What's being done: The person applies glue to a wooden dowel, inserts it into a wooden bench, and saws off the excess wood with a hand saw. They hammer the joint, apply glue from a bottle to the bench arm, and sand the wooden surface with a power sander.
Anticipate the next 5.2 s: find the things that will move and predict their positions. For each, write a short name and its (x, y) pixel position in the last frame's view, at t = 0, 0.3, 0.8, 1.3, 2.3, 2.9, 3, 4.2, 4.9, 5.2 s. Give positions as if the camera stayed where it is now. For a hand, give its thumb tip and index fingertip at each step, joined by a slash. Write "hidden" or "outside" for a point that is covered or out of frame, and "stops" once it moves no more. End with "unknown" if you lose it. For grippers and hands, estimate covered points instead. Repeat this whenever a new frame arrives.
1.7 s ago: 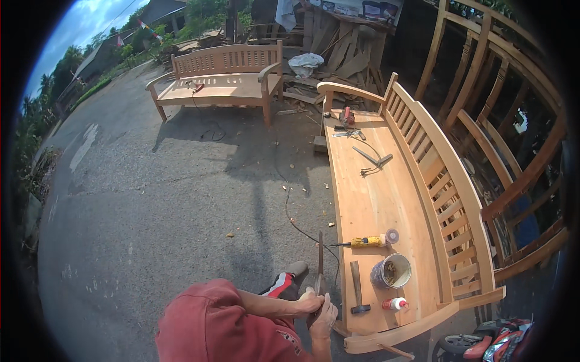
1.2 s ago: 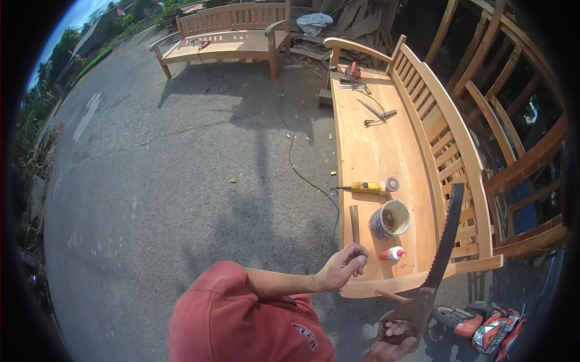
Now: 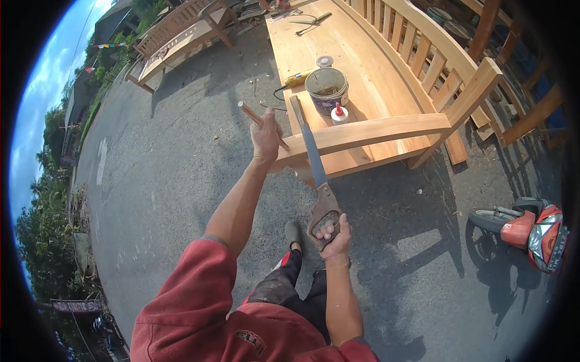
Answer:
hand saw with wooden handle: (322, 184) (309, 189) (298, 173) (297, 169) (297, 168) (300, 189) (295, 163) (297, 187) (295, 175) (291, 187)
long wooden dowel: (263, 126) (251, 127) (248, 124) (245, 122) (242, 114) (239, 114) (240, 111) (243, 113) (233, 118) (231, 119)
left hand: (267, 108)/(271, 127) (262, 110)/(263, 129) (262, 110)/(263, 128) (263, 111)/(264, 129) (264, 110)/(262, 127) (260, 113)/(260, 130) (259, 113)/(261, 129) (257, 112)/(262, 123) (256, 111)/(256, 131) (249, 115)/(252, 133)
right hand: (346, 214)/(335, 218) (332, 219)/(322, 226) (317, 201)/(311, 211) (314, 196)/(308, 205) (313, 199)/(306, 203) (316, 211)/(313, 220) (311, 189)/(305, 195) (314, 206)/(307, 205) (311, 199)/(306, 200) (310, 214)/(302, 212)

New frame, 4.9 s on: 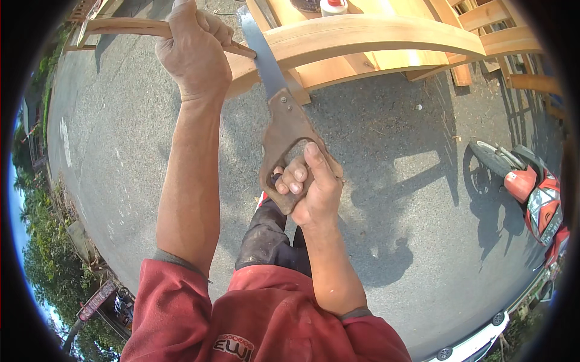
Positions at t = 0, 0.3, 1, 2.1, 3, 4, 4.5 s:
hand saw with wooden handle: (282, 101) (276, 124) outside (385, 4) (380, 8) stops
yellow angle grinder with sanding disc: outside outside outside outside (160, 52) (197, 323) (224, 96)
long wooden dowel: (169, 30) (167, 32) (208, 141) outside outside stops
left hand: outside/(192, 34) (174, 7)/(184, 40) (186, 148)/(186, 146) outside (131, 61)/(161, 57) (198, 269)/(219, 264) (227, 156)/(264, 155)
right hand: (315, 144)/(303, 143) (314, 170)/(298, 164) outside (379, 14)/(389, 19) (165, 47)/(192, 44) (221, 332)/(267, 325) (226, 65)/(296, 35)

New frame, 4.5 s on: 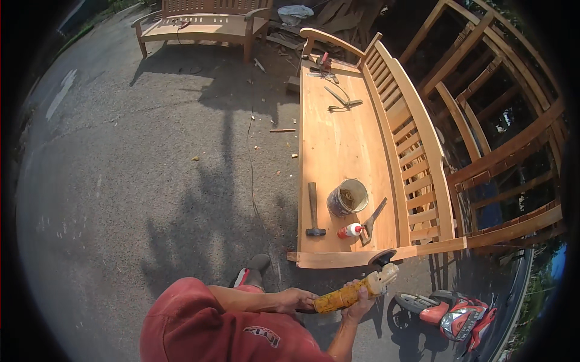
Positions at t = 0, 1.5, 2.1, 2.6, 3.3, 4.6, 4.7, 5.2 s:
yellow angle grinder with sanding disc: (356, 291) (341, 291) (343, 284) (345, 283) (345, 282) (339, 284) (344, 281) (376, 291)
left hand: (317, 300)/(324, 301) (348, 302)/(348, 298) (350, 292)/(353, 288) (354, 291)/(348, 286) (355, 291)/(350, 283) (347, 295)/(342, 285) (351, 293)/(347, 284) (356, 284)/(349, 272)
right hand: (366, 289)/(369, 279) (337, 301)/(350, 280) (338, 293)/(352, 274) (339, 291)/(353, 272) (339, 293)/(353, 273) (335, 295)/(348, 276) (337, 294)/(352, 274) (371, 292)/(384, 286)

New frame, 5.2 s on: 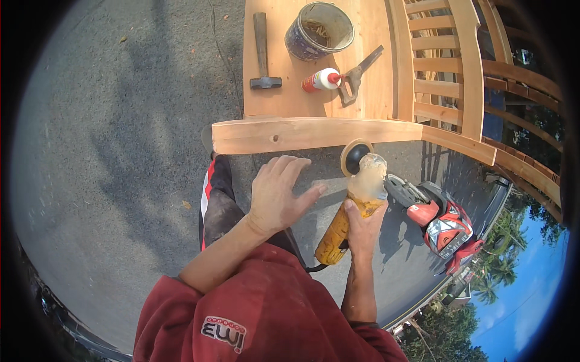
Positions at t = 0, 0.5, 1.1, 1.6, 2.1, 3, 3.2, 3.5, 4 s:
yellow angle grinder with sanding disc: (360, 205) (350, 219) (288, 194) (305, 187) (285, 191) (296, 189) (322, 188) (336, 189) (309, 186)
left hand: (321, 190)/(307, 162) (268, 135)/(255, 120) (254, 221)/(256, 206) (320, 212)/(327, 196) (304, 219)/(306, 197) (304, 211)/(319, 204) (333, 211)/(337, 191) (342, 210)/(340, 194) (318, 210)/(332, 199)
right hand: (350, 202)/(374, 189) (342, 221)/(363, 207) (274, 215)/(312, 174) (292, 210)/(327, 170) (275, 214)/(308, 173) (278, 210)/(314, 170) (303, 205)/(341, 171) (314, 200)/(346, 173) (292, 207)/(329, 168)

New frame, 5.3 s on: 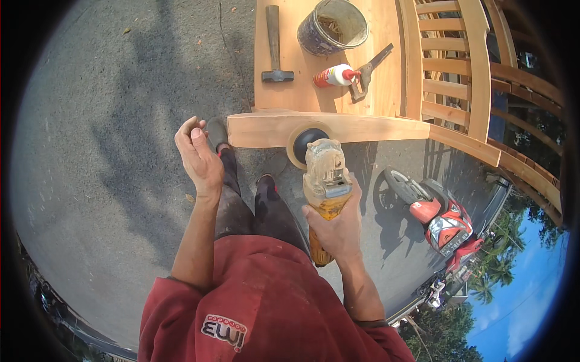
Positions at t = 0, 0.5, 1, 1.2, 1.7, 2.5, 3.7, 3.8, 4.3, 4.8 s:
yellow angle grinder with sanding disc: (327, 190) (324, 178) (315, 178) (281, 167) (372, 177) (379, 182) (363, 178) (352, 181) (324, 169) (394, 202)
left hand: (198, 129)/(201, 118) (333, 200)/(322, 183) (324, 202)/(315, 184) (292, 190)/(293, 165) (380, 194)/(362, 183) (389, 194)/(373, 185) (362, 194)/(354, 178) (357, 198)/(348, 180) (327, 193)/(325, 171) (289, 114)/(276, 96)
right hand: (308, 209)/(347, 175) (307, 198)/(344, 162) (305, 200)/(338, 163) (281, 195)/(308, 146) (363, 179)/(387, 170) (371, 183)/(389, 174) (341, 185)/(374, 166) (335, 190)/(370, 167) (309, 187)/(346, 152) (403, 193)/(406, 193)

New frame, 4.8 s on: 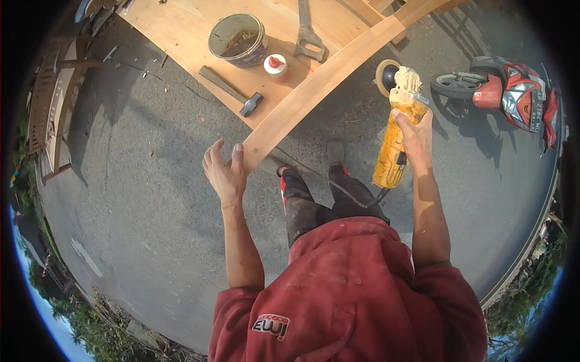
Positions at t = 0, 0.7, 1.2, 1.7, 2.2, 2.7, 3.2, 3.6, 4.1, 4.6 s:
yellow angle grinder with sanding disc: (401, 127) (399, 144) (357, 205) (256, 261) (197, 240) (201, 170) (213, 178) (211, 176) (213, 168) (210, 163)
left hand: (240, 145)/(227, 140) (234, 152)/(235, 148) (242, 180)/(247, 147) (237, 165)/(263, 158) (237, 150)/(251, 164) (169, 163)/(194, 151) (193, 183)/(213, 167) (194, 184)/(215, 164) (193, 177)/(218, 160) (187, 171)/(215, 155)
right hand: (397, 112)/(412, 105) (406, 129)/(408, 120) (377, 200)/(373, 186) (261, 265)/(278, 261) (200, 243)/(210, 241) (191, 172)/(213, 183) (205, 177)/(224, 184) (209, 182)/(224, 177) (214, 177)/(228, 167) (211, 168)/(221, 164)

